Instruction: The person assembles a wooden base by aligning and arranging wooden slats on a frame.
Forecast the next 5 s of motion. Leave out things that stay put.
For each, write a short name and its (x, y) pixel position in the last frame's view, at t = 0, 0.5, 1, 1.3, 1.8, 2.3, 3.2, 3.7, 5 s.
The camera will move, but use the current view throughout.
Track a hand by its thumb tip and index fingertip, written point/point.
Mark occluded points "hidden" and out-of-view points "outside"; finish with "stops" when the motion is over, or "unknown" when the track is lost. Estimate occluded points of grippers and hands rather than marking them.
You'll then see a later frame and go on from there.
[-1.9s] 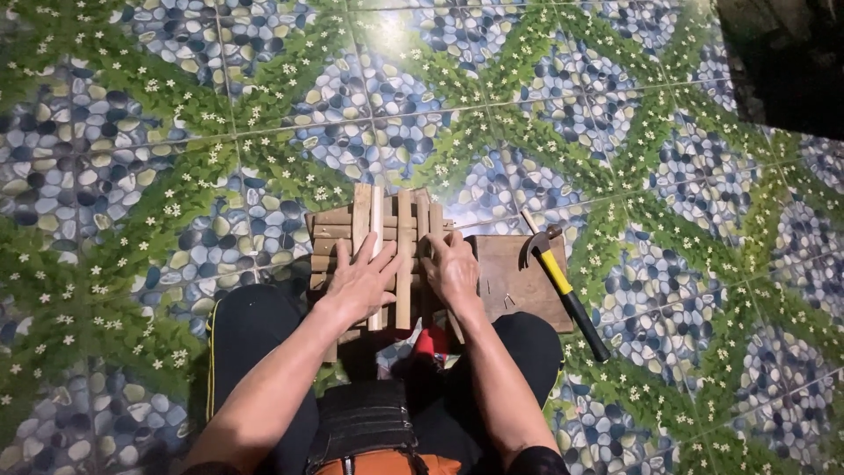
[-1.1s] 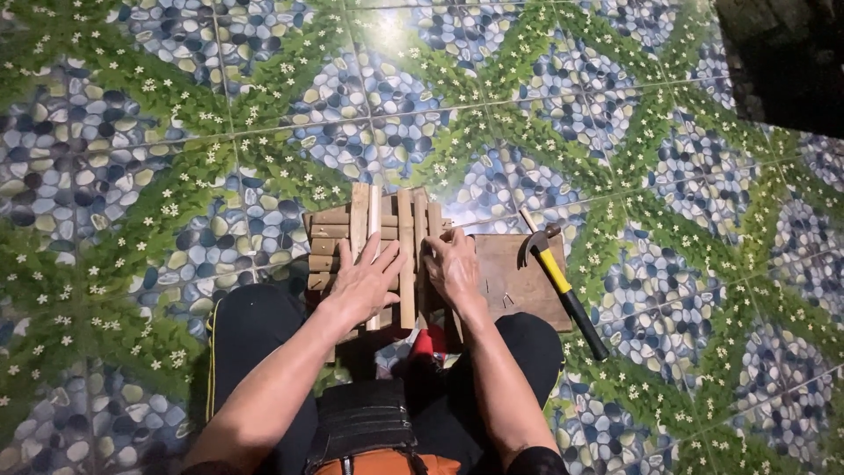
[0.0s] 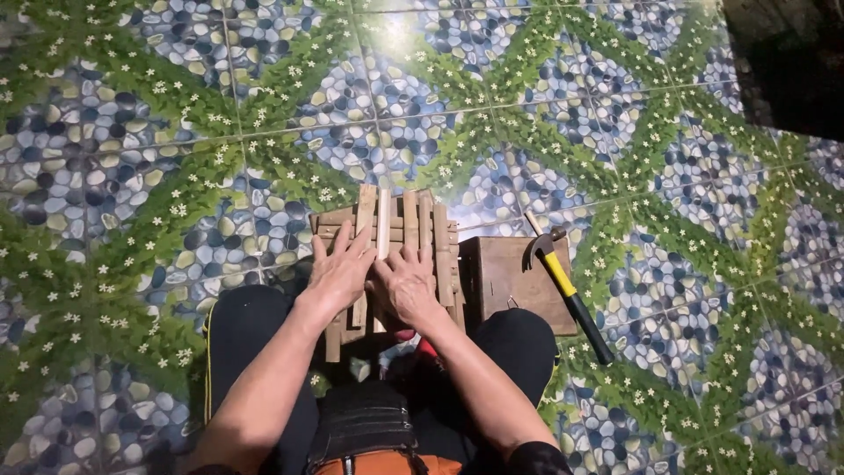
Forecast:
pale weathered bamboo slat: (363, 256) (362, 255) (362, 254) (361, 254) (362, 252) (356, 253) (364, 259) (359, 259) (345, 260)
tan bamboo slat: (382, 259) (390, 254) (392, 253) (391, 254) (390, 257) (390, 257) (383, 256) (383, 256) (365, 256)
left hand: (355, 278)/(371, 260) (359, 275)/(381, 255) (363, 278)/(382, 254) (366, 264)/(364, 248) (367, 264)/(372, 231) (367, 265)/(364, 239) (376, 269)/(373, 231) (329, 266)/(331, 241) (354, 290)/(357, 243)
right hand: (369, 281)/(378, 271) (392, 277)/(387, 262) (391, 278)/(397, 271) (393, 268)/(398, 261) (398, 262)/(402, 257) (400, 262)/(404, 256) (380, 279)/(382, 254) (370, 285)/(366, 256) (370, 285)/(360, 250)

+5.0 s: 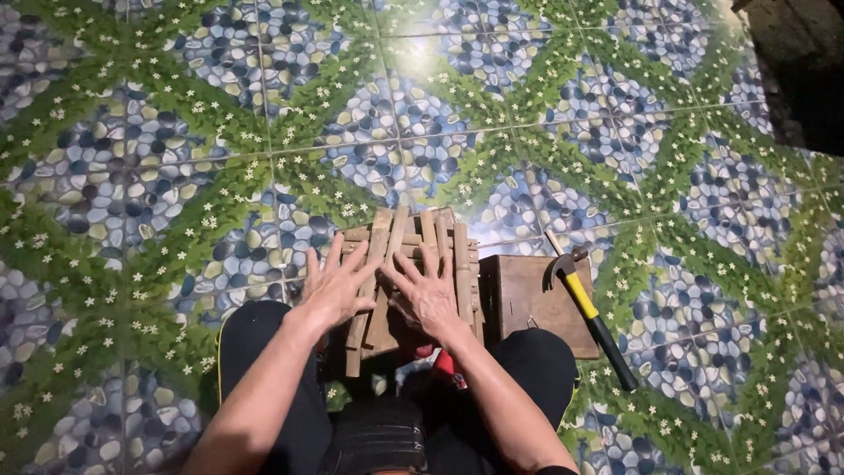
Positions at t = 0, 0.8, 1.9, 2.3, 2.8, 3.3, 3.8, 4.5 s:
right hand: (392, 303)/(384, 268) (391, 306)/(381, 281) (385, 309)/(381, 290) (385, 309)/(381, 287) (392, 299)/(389, 275) (388, 302)/(386, 275) (389, 309)/(383, 281) (395, 311)/(385, 284)

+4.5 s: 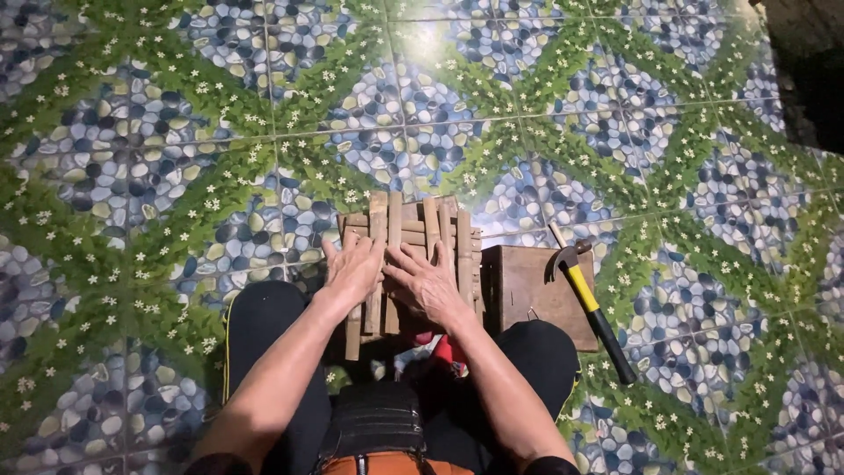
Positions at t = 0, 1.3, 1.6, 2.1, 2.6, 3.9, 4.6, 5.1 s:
light yellowish bamboo slat: (434, 264) (434, 264) (436, 263) (423, 261) (415, 261) stops
left hand: (383, 276)/(381, 239) (378, 277)/(380, 245) (377, 273)/(379, 237) (379, 273)/(380, 238) (378, 273)/(381, 238) (383, 269)/(383, 237) (352, 280)/(359, 241) (334, 258)/(326, 226)
right hand: (395, 295)/(386, 268) (414, 270)/(408, 250) (436, 268)/(433, 253) (424, 271)/(418, 260) (412, 276)/(413, 263) (431, 262)/(436, 260) (431, 256)/(434, 250) (447, 259)/(451, 260)

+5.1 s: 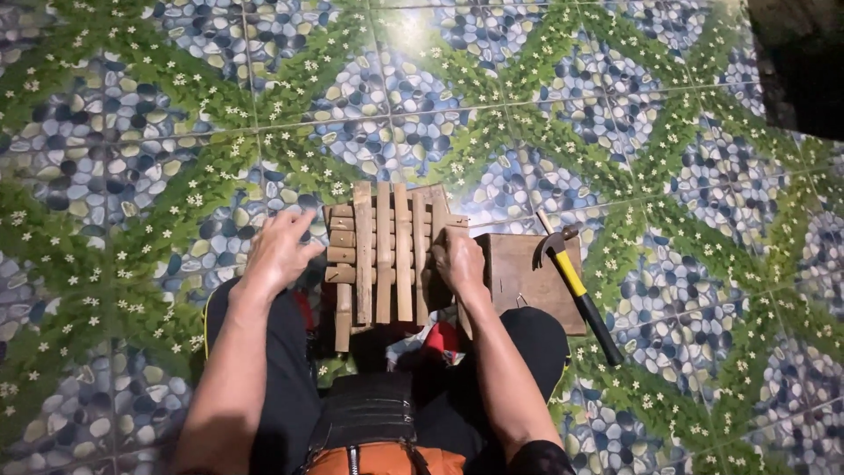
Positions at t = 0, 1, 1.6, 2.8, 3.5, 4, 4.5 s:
left hand: (321, 251)/(312, 219) (330, 255)/(321, 222) (326, 251)/(320, 220) (341, 215)/(317, 207) (340, 220)/(320, 211) (341, 219)/(319, 215) (329, 212)/(311, 212)
right hand: (436, 249)/(440, 250) (462, 241)/(464, 225) (486, 240)/(485, 226) (464, 229)/(476, 212) (457, 222)/(470, 209) (466, 220)/(473, 213) (494, 212)/(487, 209)

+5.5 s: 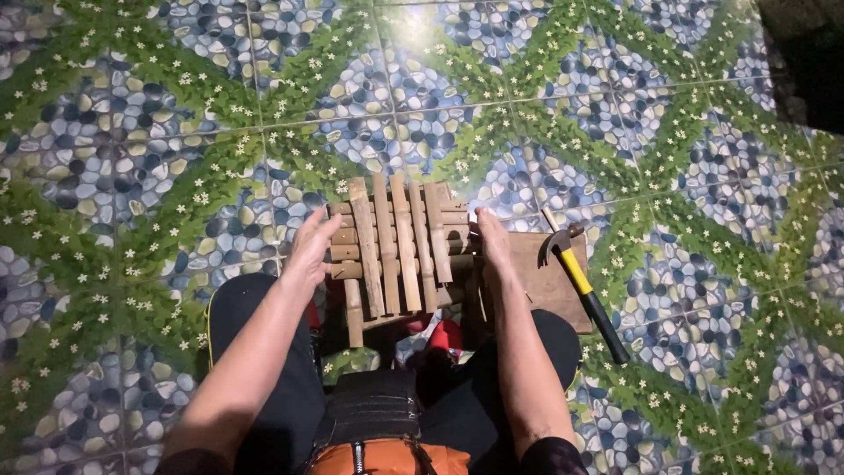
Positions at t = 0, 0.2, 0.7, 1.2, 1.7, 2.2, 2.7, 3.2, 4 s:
light yellowish bamboo slat: (406, 241) (406, 241) (406, 241) (406, 241) (406, 241) (406, 241) (406, 241) (403, 244) (429, 241)
narrow brown bamboo slat: (423, 248) (423, 248) (423, 248) (423, 248) (423, 248) (421, 247) (437, 247) stops
left hand: (340, 214)/(319, 212) (339, 210)/(315, 207) (350, 260)/(344, 233) (357, 263)/(357, 236) stops
right hand: (492, 207)/(488, 207) (465, 220)/(475, 209) (433, 246)/(439, 228) (447, 245)/(454, 240) (461, 233)/(471, 221) (420, 263)/(421, 257) (442, 259)/(441, 257) (420, 266)/(417, 244) (423, 272)/(424, 251)

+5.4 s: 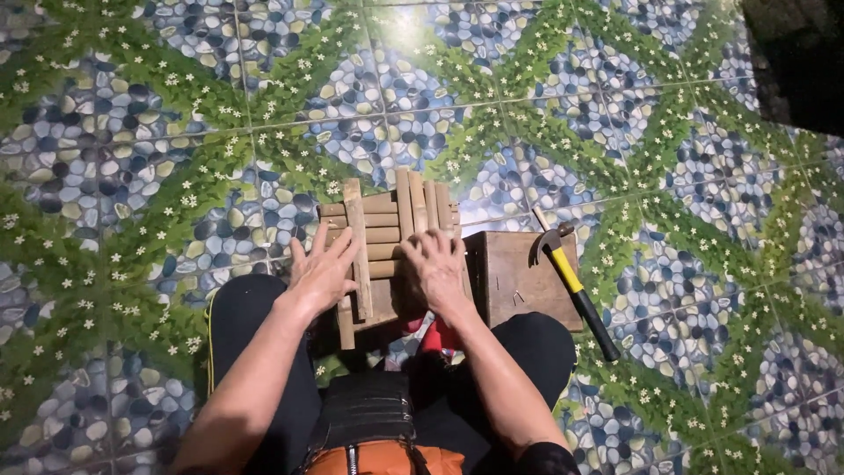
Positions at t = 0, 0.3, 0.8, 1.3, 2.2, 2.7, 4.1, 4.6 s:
pale weathered bamboo slat: (359, 248) (378, 246) (393, 245) (395, 244) (388, 245) (361, 253) stops
tan bamboo slat: (407, 237) (407, 238) (407, 238) (407, 238) (406, 236) (407, 236) (375, 253) (375, 252)
left hand: (355, 289)/(358, 244) (378, 286)/(378, 241) (389, 279)/(397, 238) (382, 274)/(385, 237) (342, 284)/(334, 231) (335, 280)/(334, 232) (356, 290)/(358, 237) (357, 289)/(360, 237)
right hand: (410, 270)/(403, 247) (446, 242)/(448, 224) (449, 242)/(450, 224) (461, 238)/(466, 222) (390, 270)/(392, 237) (367, 280)/(361, 245) (378, 279)/(375, 248) (376, 278)/(376, 245)

